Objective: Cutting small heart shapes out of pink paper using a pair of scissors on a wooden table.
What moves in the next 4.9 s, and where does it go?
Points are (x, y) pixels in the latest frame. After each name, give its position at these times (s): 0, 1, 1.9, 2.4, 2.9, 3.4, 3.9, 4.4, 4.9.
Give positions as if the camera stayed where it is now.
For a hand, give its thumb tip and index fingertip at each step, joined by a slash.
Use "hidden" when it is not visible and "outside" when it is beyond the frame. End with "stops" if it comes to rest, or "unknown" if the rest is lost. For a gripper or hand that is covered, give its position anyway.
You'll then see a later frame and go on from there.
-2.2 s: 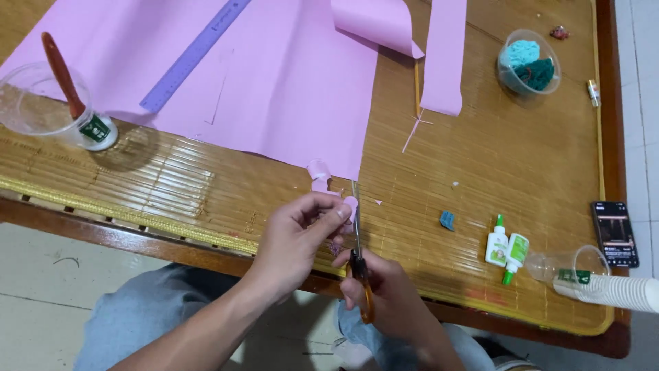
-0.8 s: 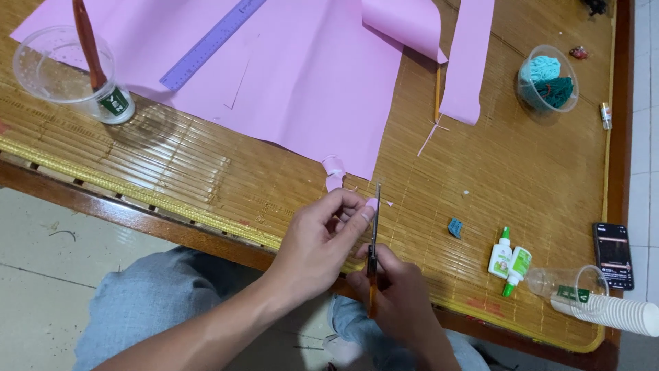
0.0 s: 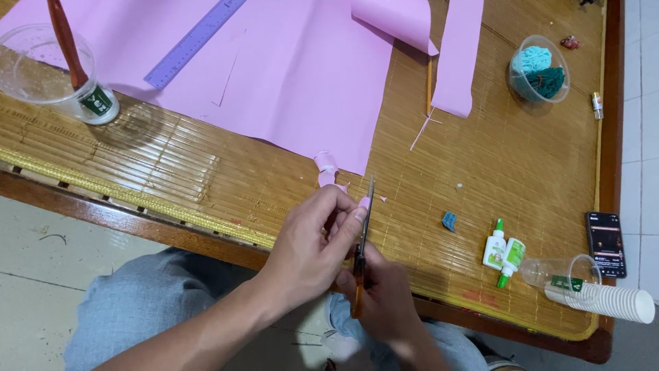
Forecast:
orange-handled scissors: (360, 256) (360, 256) (365, 256) (365, 257) (365, 258) (365, 257) (404, 239) (405, 241) (373, 250)
small pink paper heart: (364, 204) (367, 206) (362, 204) (358, 205) (354, 212) (351, 213) (361, 249) (365, 256) (353, 228)
left hand: (363, 213)/(350, 229) (363, 217)/(352, 232) (360, 210)/(346, 226) (354, 209)/(347, 219) (352, 206)/(350, 211) (347, 201)/(349, 204) (363, 234)/(361, 244) (368, 246)/(366, 255) (352, 220)/(353, 224)
right hand: (337, 273)/(339, 258) (333, 270)/(344, 276) (342, 272)/(349, 272) (343, 277)/(351, 275) (343, 278)/(351, 277) (344, 276)/(355, 279) (375, 249)/(372, 246) (371, 248)/(371, 257) (347, 273)/(353, 267)

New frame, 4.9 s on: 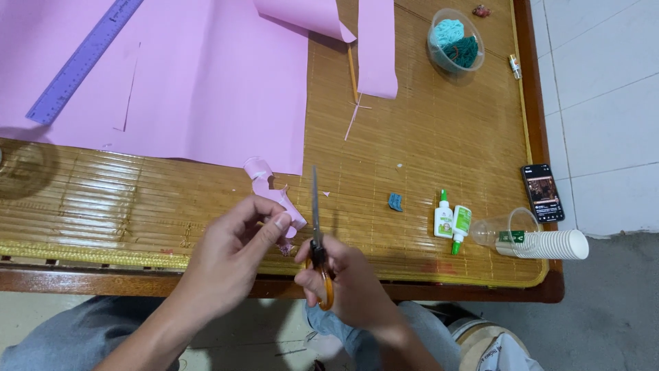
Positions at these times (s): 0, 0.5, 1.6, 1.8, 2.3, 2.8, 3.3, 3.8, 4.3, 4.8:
orange-handled scissors: (317, 245) (313, 256) (310, 258) (310, 258) (311, 259) (319, 262) (327, 266) (324, 272) stops
small pink paper heart: (289, 229) (301, 225) (299, 225) (300, 226) (298, 226) (296, 228) (288, 238) (293, 240) stops
left hand: (285, 221)/(289, 225) (296, 218)/(300, 224) (298, 214)/(296, 227) (297, 214)/(296, 226) (298, 216)/(296, 228) (294, 221)/(296, 228) (293, 227)/(295, 237) (297, 229)/(299, 240) stops
right hand: (293, 275)/(300, 267) (299, 274)/(294, 274) (293, 280)/(297, 278) (293, 280)/(297, 278) (294, 283)/(302, 282) (303, 289)/(316, 287) (310, 294)/(326, 290) (313, 304)/(325, 299) (318, 307)/(330, 303) (320, 307)/(332, 301)

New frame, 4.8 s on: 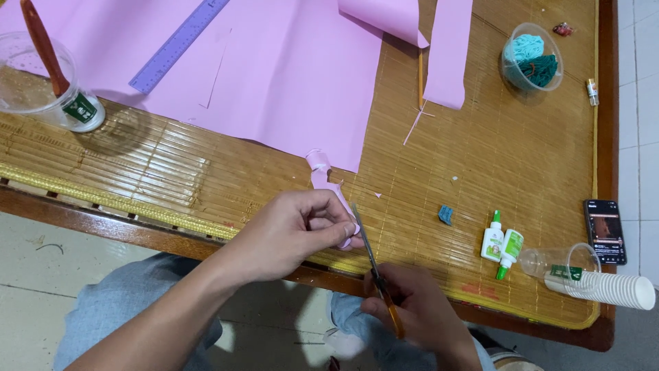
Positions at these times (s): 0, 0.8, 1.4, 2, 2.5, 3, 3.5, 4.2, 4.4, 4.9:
orange-handled scissors: (376, 273) (400, 229) (400, 232) (409, 215) (399, 217) (398, 183) stops
small pink paper heart: (348, 238) (368, 229) (376, 245) (312, 158) hidden hidden hidden hidden hidden hidden
curled pink paper scrap: (322, 180) (322, 180) (322, 180) (322, 180) (322, 180) (342, 207) (377, 188) (370, 209) (366, 224) (359, 204)
left hand: (354, 229)/(351, 238) (364, 228)/(368, 223) (371, 251)/(374, 249) (307, 156)/(308, 167) (301, 182)/(299, 181) (325, 194)/(322, 195) (290, 169)/(289, 165) (356, 226)/(370, 168) (380, 260)/(387, 197) (361, 198)/(366, 179)
right hand: (364, 304)/(371, 302) (373, 242)/(372, 242) (380, 250)/(384, 251) (387, 233)/(388, 219) (389, 235)/(397, 218) (371, 213)/(387, 192) (370, 208)/(376, 192) (370, 220)/(371, 198) (363, 219)/(373, 202) (381, 208)/(375, 184)

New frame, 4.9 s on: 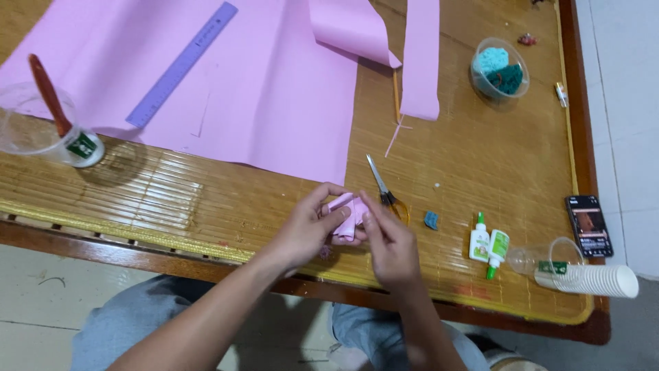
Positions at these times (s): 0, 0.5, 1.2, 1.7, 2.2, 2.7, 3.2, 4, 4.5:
curled pink paper scrap: (347, 215) (356, 226) (356, 226) (373, 223) (357, 219) (367, 226) (358, 230) (359, 226) (366, 223)
left hand: (349, 210)/(353, 191) (364, 233)/(362, 220) (363, 226)/(364, 222) (367, 229)/(374, 227) (356, 237)/(345, 221) (350, 242)/(356, 235) (356, 237)/(370, 209) (362, 236)/(368, 204) (355, 234)/(369, 207)
right hand: (367, 218)/(361, 196) (354, 232)/(364, 190) (367, 228)/(360, 187) (375, 224)/(366, 211) (361, 229)/(344, 240) (378, 214)/(350, 207) (365, 224)/(350, 209) (372, 216)/(351, 219) (376, 215)/(347, 216)

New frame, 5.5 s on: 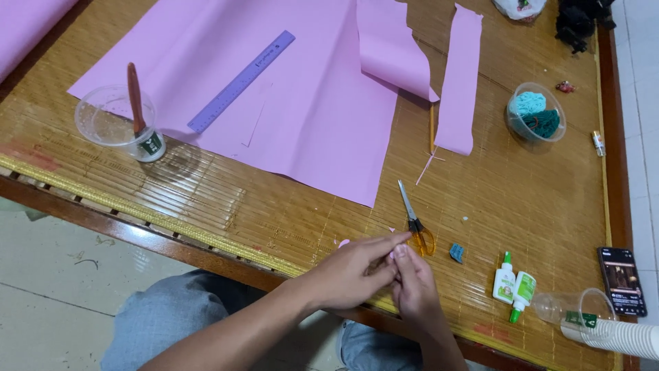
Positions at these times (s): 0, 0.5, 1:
left hand: (397, 266)/(410, 233) (407, 271)/(422, 250) (408, 285)/(432, 274)
right hand: (399, 250)/(390, 266) (414, 253)/(413, 293) (414, 281)/(409, 312)

